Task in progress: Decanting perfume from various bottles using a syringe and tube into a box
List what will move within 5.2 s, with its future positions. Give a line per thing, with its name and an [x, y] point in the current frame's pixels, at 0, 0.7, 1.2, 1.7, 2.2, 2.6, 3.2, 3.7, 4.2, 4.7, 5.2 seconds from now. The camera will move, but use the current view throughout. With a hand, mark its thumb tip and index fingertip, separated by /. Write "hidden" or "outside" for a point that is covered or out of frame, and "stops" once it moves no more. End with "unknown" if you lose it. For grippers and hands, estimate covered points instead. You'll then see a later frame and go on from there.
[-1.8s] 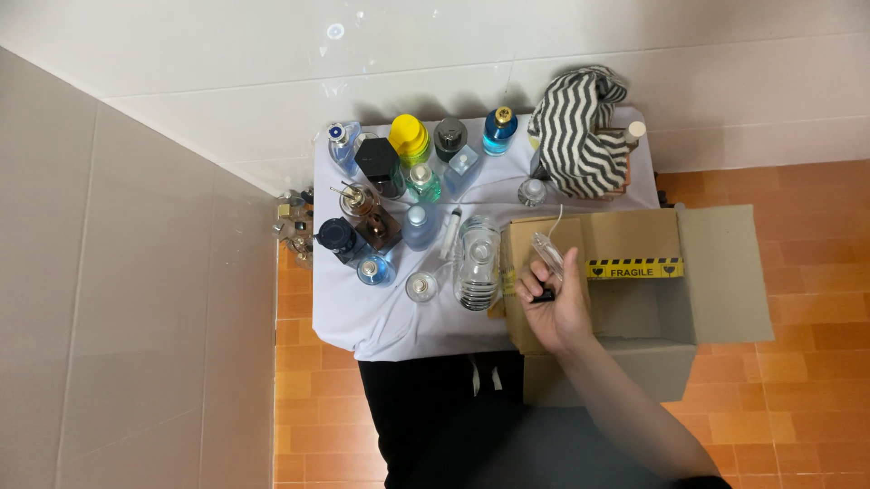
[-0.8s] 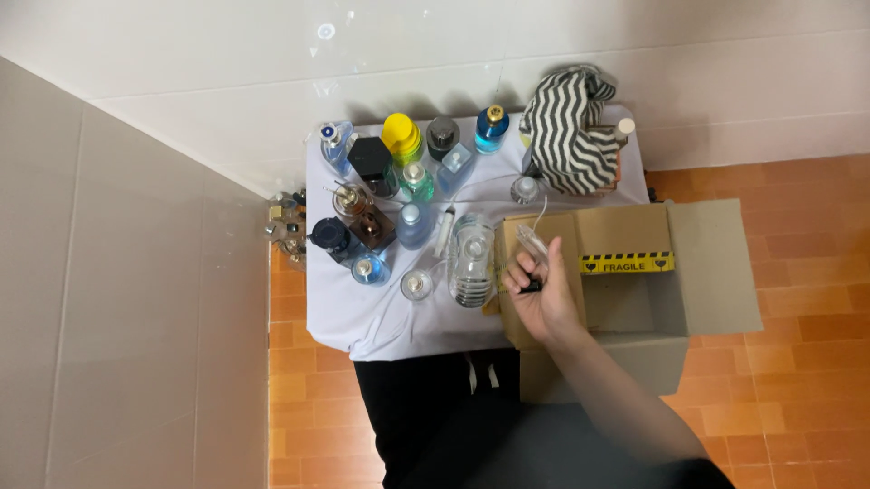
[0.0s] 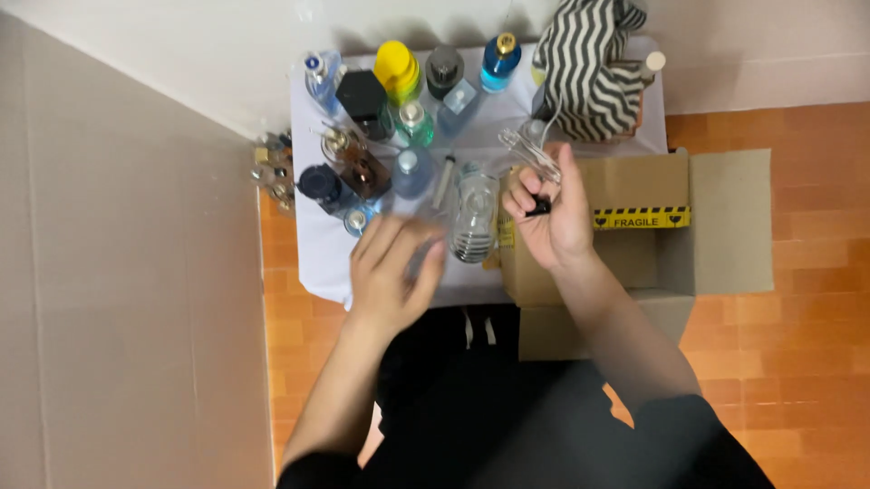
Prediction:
small clear glass vial: [530, 153] [512, 165] [493, 167] [479, 172] [467, 187] [441, 223] [456, 253] [447, 280] [463, 270] [463, 264] [485, 232]
black spray head with dip tube: [541, 204] [540, 205] [537, 231] [519, 226] [515, 207] hidden hidden hidden hidden [557, 198] [511, 233]
large clear ribbed perfume bottle: [473, 213] [473, 213] [473, 213] [473, 213] [481, 242] [468, 231] [462, 192] [470, 166] [475, 154] [486, 152] [486, 152]
left hand: [440, 245]/[446, 238] [496, 179]/[490, 163] [491, 182]/[488, 166] [490, 189]/[492, 175] [470, 213]/[457, 194] [442, 245]/[433, 229] [456, 270]/[446, 254] [466, 280]/[457, 263] [478, 275]/[471, 260] [480, 269]/[475, 253] [480, 245]/[475, 233]
right hand: [568, 148]/[544, 161] [577, 154]/[532, 163] [528, 198]/[528, 188] [490, 219]/[510, 194] [475, 220]/[482, 190] [472, 217]/[475, 184] [468, 182]/[480, 150] [478, 153]/[497, 124] [475, 145]/[501, 129] [517, 211]/[524, 192] [479, 243]/[477, 226]

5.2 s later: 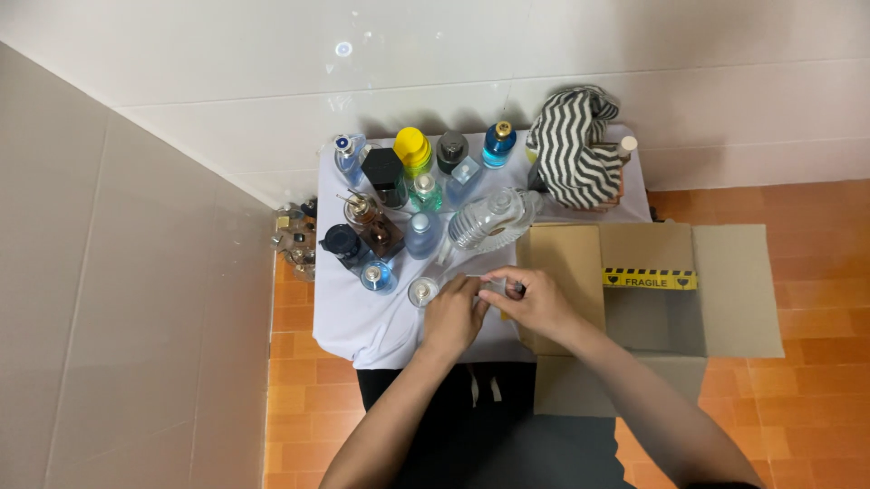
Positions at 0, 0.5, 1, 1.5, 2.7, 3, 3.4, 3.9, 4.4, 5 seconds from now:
black spray head with dip tube: [515, 288] [535, 288] [554, 289] [536, 299] [528, 285] [523, 285] [520, 294] [466, 291] [456, 295] [448, 298]
small black cap: hidden hidden [556, 300] [541, 310] [530, 304] [520, 301] [465, 272] [453, 281] [456, 291] [448, 295]
left hand: [487, 299]/[483, 288] [491, 290]/[484, 278] [494, 288]/[486, 276] [493, 288]/[489, 273] [532, 316]/[532, 295] [523, 310]/[524, 296] [461, 276]/[474, 262] [439, 280]/[465, 275] [467, 289]/[474, 296] [455, 291]/[467, 301]
right hand: [486, 296]/[484, 281] [537, 259]/[527, 248] [547, 260]/[531, 256] [526, 271]/[514, 267] [560, 271]/[545, 250] [553, 272]/[539, 250] [527, 275]/[519, 259] [486, 302]/[475, 292] [479, 307]/[471, 297] [482, 301]/[471, 292]

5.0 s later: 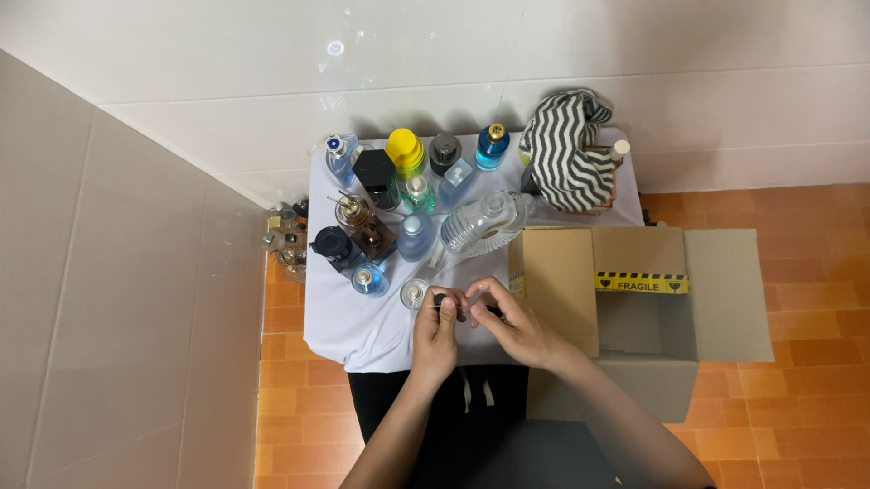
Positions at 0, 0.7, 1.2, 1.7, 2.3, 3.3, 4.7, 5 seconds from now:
small clear glass vial: [485, 306] [493, 285] [484, 284] [483, 284] [501, 271] [518, 309] [501, 324] [478, 320]
black spray head with dip tube: [440, 302] [420, 301] [397, 307] hidden hidden hidden hidden hidden
small black cap: [440, 299] [420, 299] [423, 309] [426, 319] [479, 285] [480, 277] stops
left hand: [447, 295]/[460, 305] [425, 295]/[439, 300] [402, 305]/[418, 304] [430, 326]/[440, 316] [477, 307]/[475, 282] [479, 284]/[459, 262] [459, 281]/[457, 276] [459, 268]/[443, 247]
right hand: [475, 305]/[464, 295] [476, 285]/[473, 272] [479, 294]/[476, 267] [480, 291]/[480, 273] [505, 278]/[512, 266] [517, 317]/[518, 300] [497, 331]/[501, 317] [477, 326]/[477, 312]

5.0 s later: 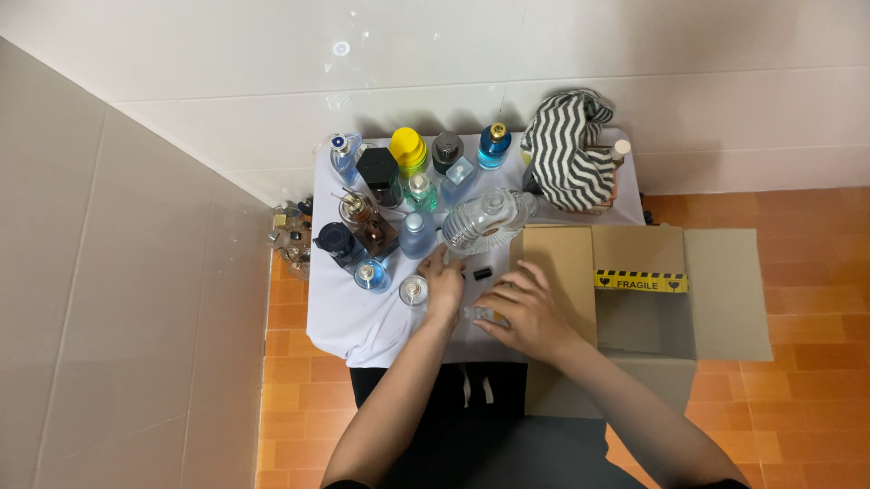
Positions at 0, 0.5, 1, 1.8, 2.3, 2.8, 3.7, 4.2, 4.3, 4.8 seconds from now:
small clear glass vial: [478, 314] [470, 302] [470, 296] [470, 284] hidden hidden [467, 282] stops
plastic syringe with tube: [440, 246] [438, 249] [443, 241] [419, 212] [441, 227] [474, 248] [568, 338] [591, 365] [591, 365] [598, 362]
left hand: [461, 264]/[445, 243] [453, 266]/[433, 238] [444, 238]/[435, 226] [428, 244]/[426, 223] [454, 267]/[461, 249] [475, 287]/[490, 274] [465, 227]/[457, 188] [478, 241]/[470, 192] [483, 241]/[473, 191] [484, 242]/[463, 210]
right hand: [478, 319]/[478, 306] [473, 309]/[470, 297] [470, 303]/[469, 290] [466, 292]/[466, 275] [463, 294]/[469, 284] [489, 297]/[488, 277] [570, 340]/[567, 339] [552, 391]/[587, 368] [555, 389]/[589, 365] [567, 379]/[595, 352]

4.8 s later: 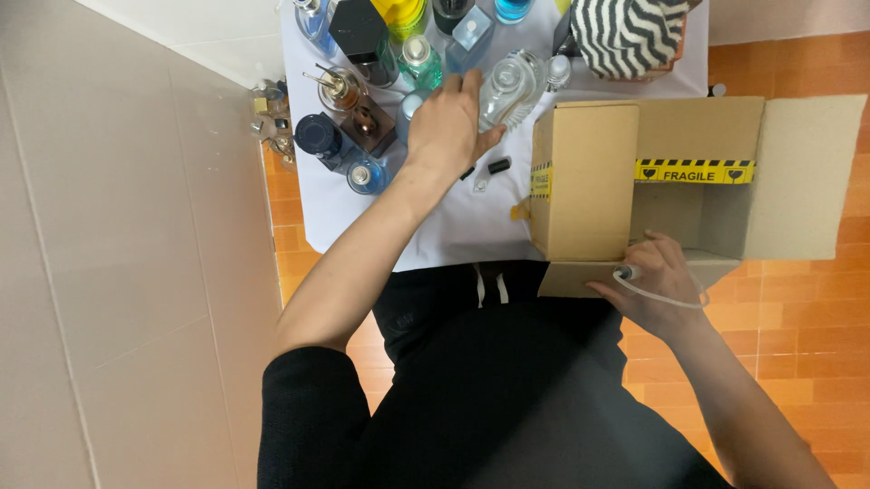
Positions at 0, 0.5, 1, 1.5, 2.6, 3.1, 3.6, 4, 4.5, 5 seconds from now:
large clear ribbed perfume bottle: [508, 92] [489, 101] [485, 103] [478, 122] stops
plastic syringe with tube: [631, 273] [642, 265] [687, 214] [655, 164] [730, 92] [761, 94] [777, 111] [776, 108] [652, 85] [553, 75]
left hand: [500, 132]/[473, 89] [488, 143]/[454, 101] [489, 144]/[452, 107] [499, 135]/[468, 41] [463, 70]/[468, 49] [446, 100]/[487, 62] [497, 92]/[498, 80] [502, 98]/[500, 66] [503, 105]/[504, 75] [502, 102]/[492, 72]
right hand: [590, 287]/[627, 260] [602, 289]/[637, 264] [678, 220]/[655, 215] [629, 177]/[596, 158] [700, 96]/[720, 74] [735, 91]/[742, 82] [752, 111]/[763, 98] [751, 108]/[759, 96] [621, 99]/[632, 68] [530, 86]/[533, 66]

